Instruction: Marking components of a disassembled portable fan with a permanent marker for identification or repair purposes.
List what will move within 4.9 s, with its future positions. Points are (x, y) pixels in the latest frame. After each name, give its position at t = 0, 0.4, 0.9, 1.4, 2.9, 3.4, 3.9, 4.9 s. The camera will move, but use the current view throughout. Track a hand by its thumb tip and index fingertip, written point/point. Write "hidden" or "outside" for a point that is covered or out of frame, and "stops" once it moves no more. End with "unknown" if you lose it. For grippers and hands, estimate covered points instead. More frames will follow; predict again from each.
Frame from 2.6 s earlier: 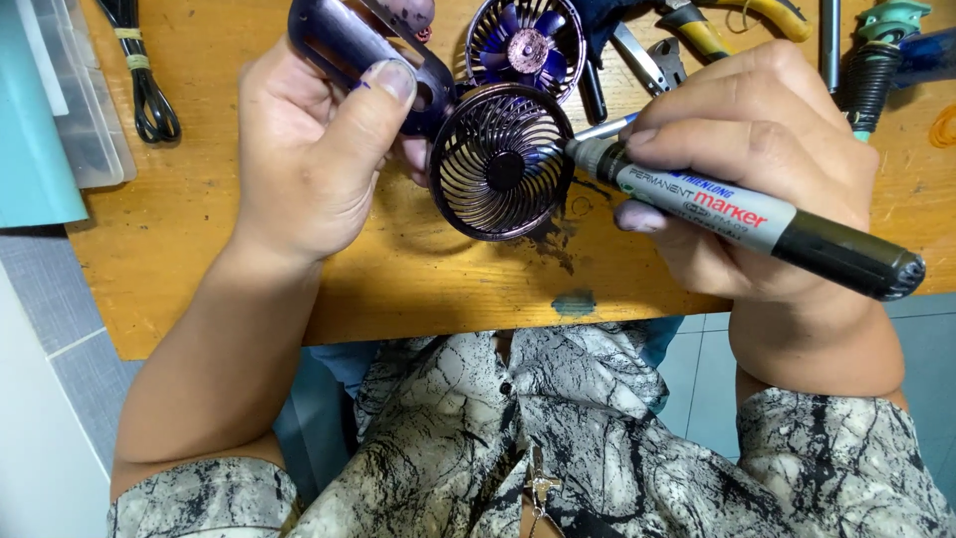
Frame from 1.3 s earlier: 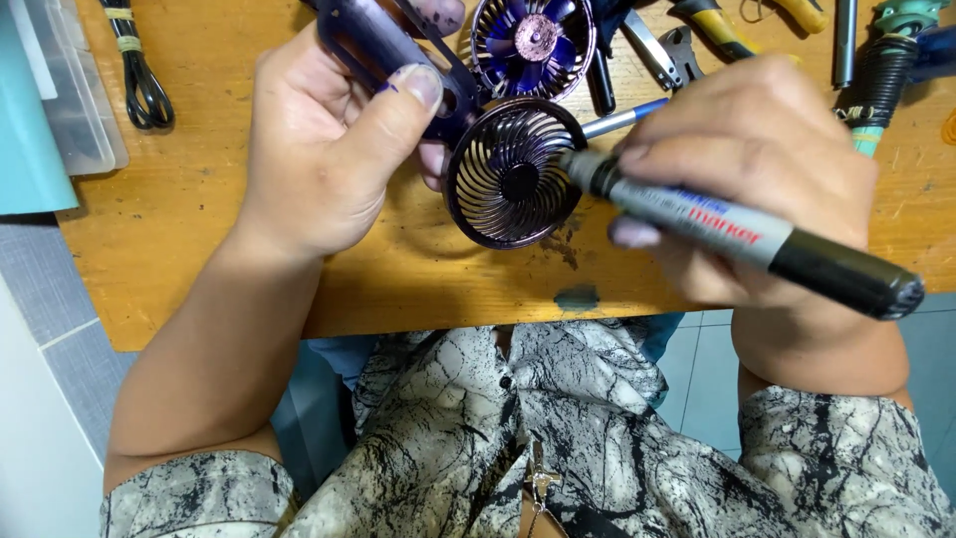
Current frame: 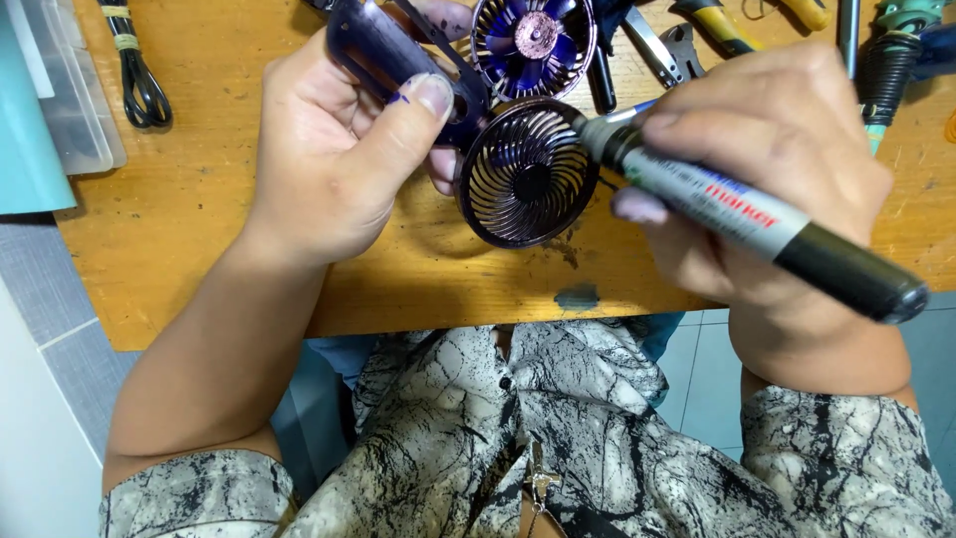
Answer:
purple fan grille with handle shell: (482, 140) (487, 143) (490, 148) (494, 150) (507, 143) (502, 133) (499, 130) (502, 125)
black and grey permanent marker: (744, 217) (726, 219) (716, 219) (695, 240) (653, 271) (648, 297) (665, 273) (642, 287)
left hand: (445, 81)/(457, 30) (453, 90)/(460, 34) (462, 95)/(468, 39) (468, 97)/(478, 41) (482, 107)/(487, 43) (471, 93)/(477, 34) (466, 96)/(469, 40) (465, 94)/(460, 55)
right hand: (622, 194)/(656, 132) (612, 200)/(640, 136) (608, 194)/(639, 136) (608, 237)/(618, 164) (603, 281)/(585, 200) (560, 283)/(558, 226) (586, 258)/(587, 190) (582, 288)/(562, 217)

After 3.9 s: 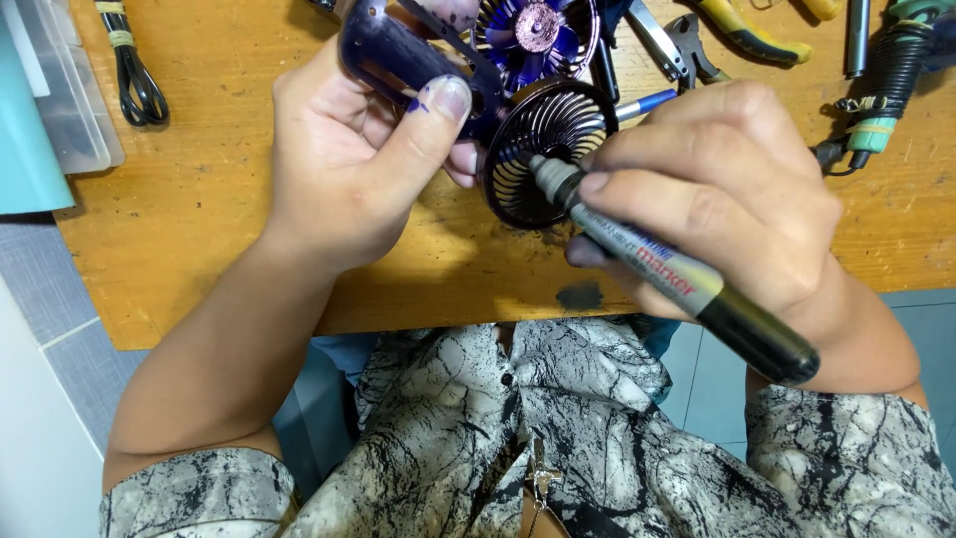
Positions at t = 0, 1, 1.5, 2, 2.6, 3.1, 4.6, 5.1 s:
purple fan grille with handle shell: (499, 126) (502, 121) (501, 114) (496, 106) (478, 106) (475, 104) (489, 53) (497, 63)
black and grey permanent marker: (669, 272) (646, 287) (696, 248) (764, 197) (698, 259) (714, 234) (728, 202) (654, 240)
left hand: (465, 91)/(468, 34) (464, 89)/(459, 48) (447, 83)/(435, 79) (432, 75)/(428, 68) (424, 57)/(415, 64) (424, 54)/(423, 57) (411, 59)/outside (426, 62)/outside
right hand: (588, 257)/(589, 187) (584, 288)/(564, 215) (598, 233)/(609, 162) (643, 179)/(670, 109) (660, 244)/(611, 182) (630, 214)/(625, 152) (628, 175)/(640, 149) (573, 223)/(588, 175)

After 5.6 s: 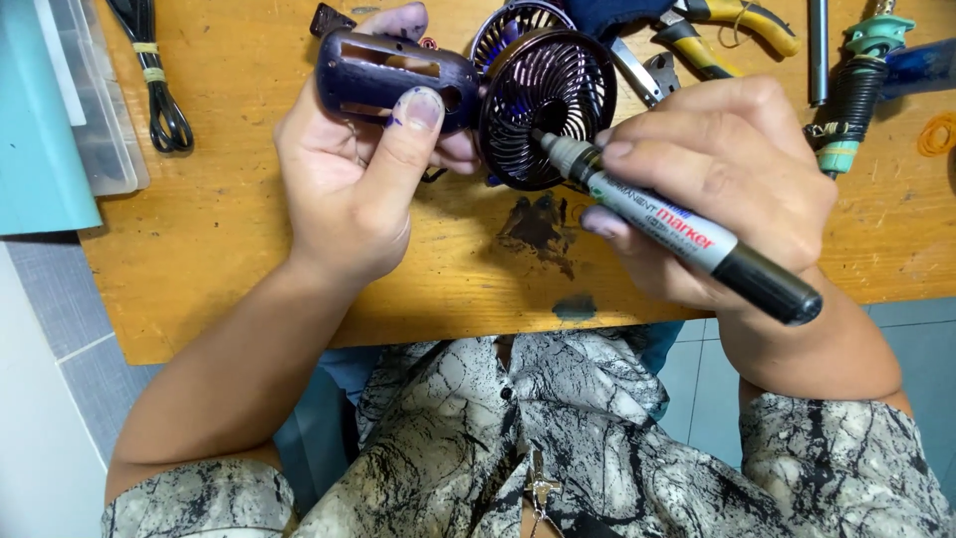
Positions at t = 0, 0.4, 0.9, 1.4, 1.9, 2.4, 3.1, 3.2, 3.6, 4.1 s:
purple fan grille with handle shell: (494, 102) (498, 104) (498, 104) (494, 101) (496, 104) (494, 101) (524, 64) (518, 46) (530, 57) (537, 112)
black and grey permanent marker: (675, 229) (712, 204) (696, 215) (703, 225) (712, 210) (721, 217) outside (901, 14) (795, 65) (825, 93)
left hand: (432, 97)/(415, 24) (441, 102)/(423, 28) (438, 102)/(423, 33) (431, 97)/(417, 32) (432, 98)/(418, 38) (428, 93)/(417, 23) (444, 113)/(438, 42) (445, 100)/(434, 41) (468, 115)/(470, 89) (488, 186)/(531, 157)
right hand: (594, 219)/(609, 155) (616, 190)/(638, 126) (607, 207)/(629, 141) (611, 212)/(627, 155) (619, 196)/(639, 132) (624, 195)/(636, 155) (925, 36)/outside (840, 34)/outside (703, 135)/(801, 15) (737, 144)/(826, 24)

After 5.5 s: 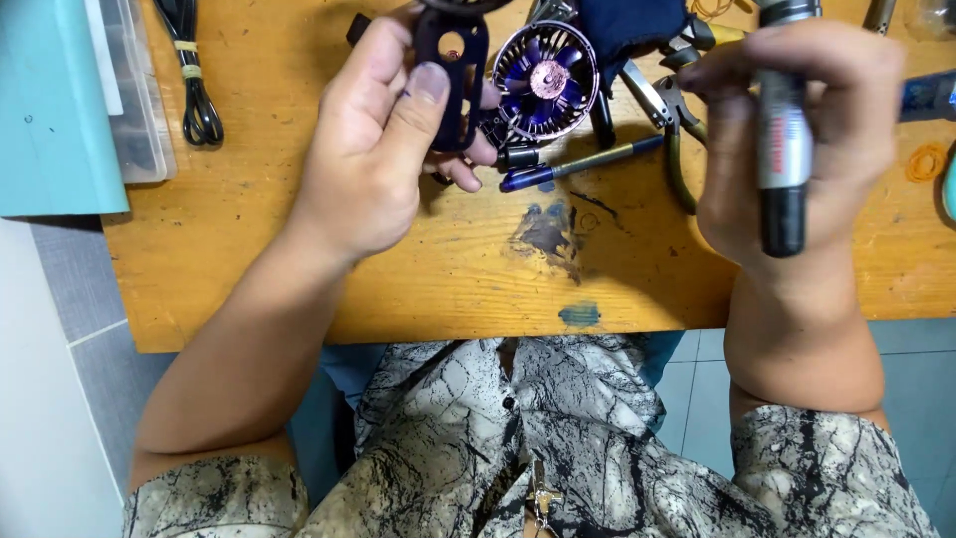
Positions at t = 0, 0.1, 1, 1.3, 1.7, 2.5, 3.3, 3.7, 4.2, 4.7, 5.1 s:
purple fan grille with handle shell: (451, 45) (452, 56) (329, 200) (344, 181) (467, 166) (462, 161) (508, 153) (457, 163) (354, 162) (312, 141) (319, 139)
black and grey permanent marker: (784, 127) (698, 131) (508, 162) (504, 156) (568, 242) (698, 274) (693, 219) (698, 204) (640, 206) (649, 200) (762, 134)
black marker cap: (518, 157) (518, 157) hidden hidden (511, 252) (538, 264) (575, 238) (593, 215) (573, 208) (582, 213) (652, 208)
left hand: (439, 76)/(463, 42) (438, 81)/(462, 23) (406, 265)/(376, 235) (419, 241)/(405, 223) (512, 241)/(499, 204) (522, 246)/(520, 219) (562, 217)/(548, 200) (520, 231)/(498, 198) (398, 212)/(341, 225) (358, 194)/(273, 162) (373, 179)/(263, 107)
right hand: (738, 85)/(766, 54) (672, 108)/(665, 77) (529, 153)/(491, 147) (527, 145)/(487, 140) (528, 242)/(537, 233) (679, 290)/(641, 229) (682, 228)/(633, 202) (645, 209)/(639, 181) (591, 205)/(596, 189) (595, 203)/(594, 184) (708, 153)/(685, 126)

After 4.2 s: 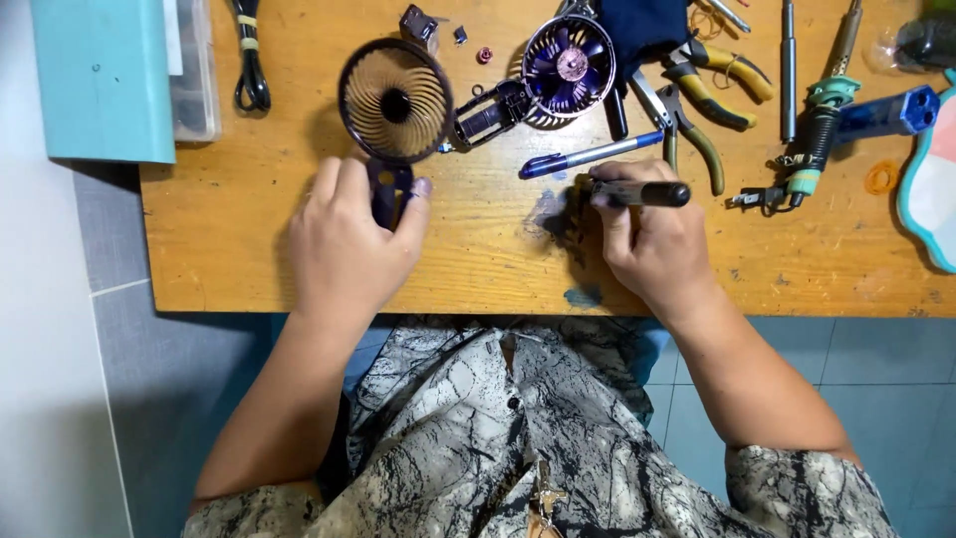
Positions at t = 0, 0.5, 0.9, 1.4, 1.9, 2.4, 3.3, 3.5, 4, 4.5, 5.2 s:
purple fan grille with handle shell: (394, 134) (353, 115) (365, 109) stops
black and grey permanent marker: (642, 193) (650, 189) (751, 123) (710, 63) (693, 106) (689, 183) (746, 136) (723, 72) (667, 72) (684, 53) (784, 80)
black marker cap: (589, 185) (592, 189) (661, 177) (636, 138) hidden hidden hidden (646, 147) (634, 156) (616, 143) (592, 126)
small dark purple box-shaped fan base: (420, 28) (420, 28) (420, 28) (420, 28) (418, 27) (580, 139) (577, 153) (574, 132) (509, 61) (551, 129) (541, 106)
left hand: (423, 189)/(369, 198) (385, 172)/(308, 138) (407, 154)/(318, 78) unknown
right hand: (600, 190)/(603, 178) (603, 189)/(602, 174) (707, 139)/(687, 117) (676, 82)/(663, 62) (651, 123)/(647, 91) (584, 207)/(641, 118) (670, 167)/(692, 89) (679, 99)/(663, 65) (648, 91)/(630, 89) (663, 72)/(652, 72) (754, 83)/(768, 60)

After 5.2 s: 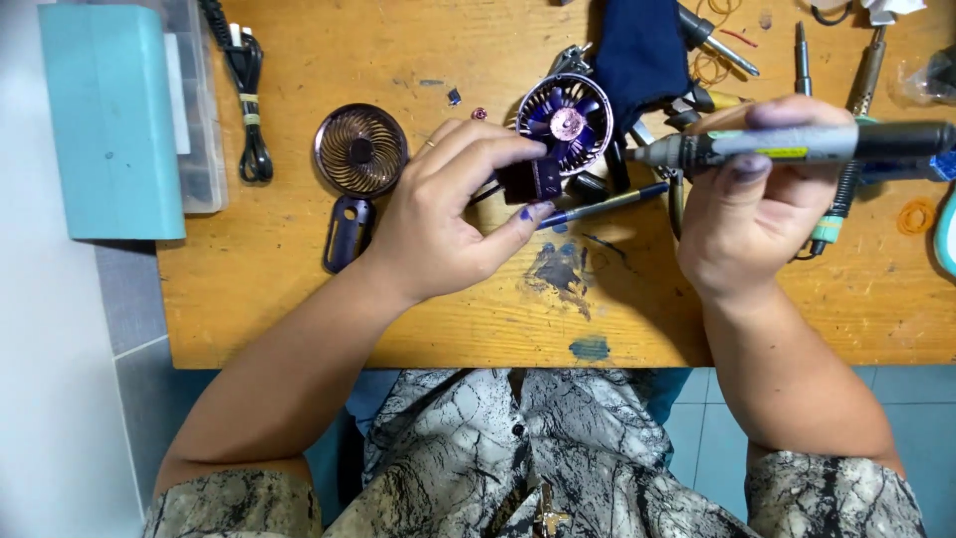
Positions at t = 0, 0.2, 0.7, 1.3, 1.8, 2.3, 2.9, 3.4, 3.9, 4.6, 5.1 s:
black and grey permanent marker: (789, 145) (780, 160) (764, 200) (723, 247) (696, 274) (687, 285) (700, 274) (698, 282) (699, 280) (676, 292) (700, 273)
small dark purple box-shaped fan base: (529, 179) (535, 188) (547, 197) (548, 197) (549, 200) stops
left hand: (546, 202)/(538, 155) (549, 214)/(546, 164) (548, 222)/(553, 165) (528, 215)/(550, 164) (518, 211)/(554, 164) (508, 207)/(555, 165) (510, 209)/(557, 165) (515, 213)/(559, 165) (516, 210)/(557, 166) (522, 220)/(559, 171) (526, 217)/(552, 151)
right hand: (756, 150)/(772, 122) (766, 170)/(773, 123) (722, 212)/(733, 160) (669, 256)/(682, 200) (635, 267)/(654, 223) (623, 271)/(633, 231) (634, 261)/(648, 221) (625, 266)/(643, 231) (626, 262)/(645, 230) (614, 286)/(616, 242) (632, 253)/(646, 227)

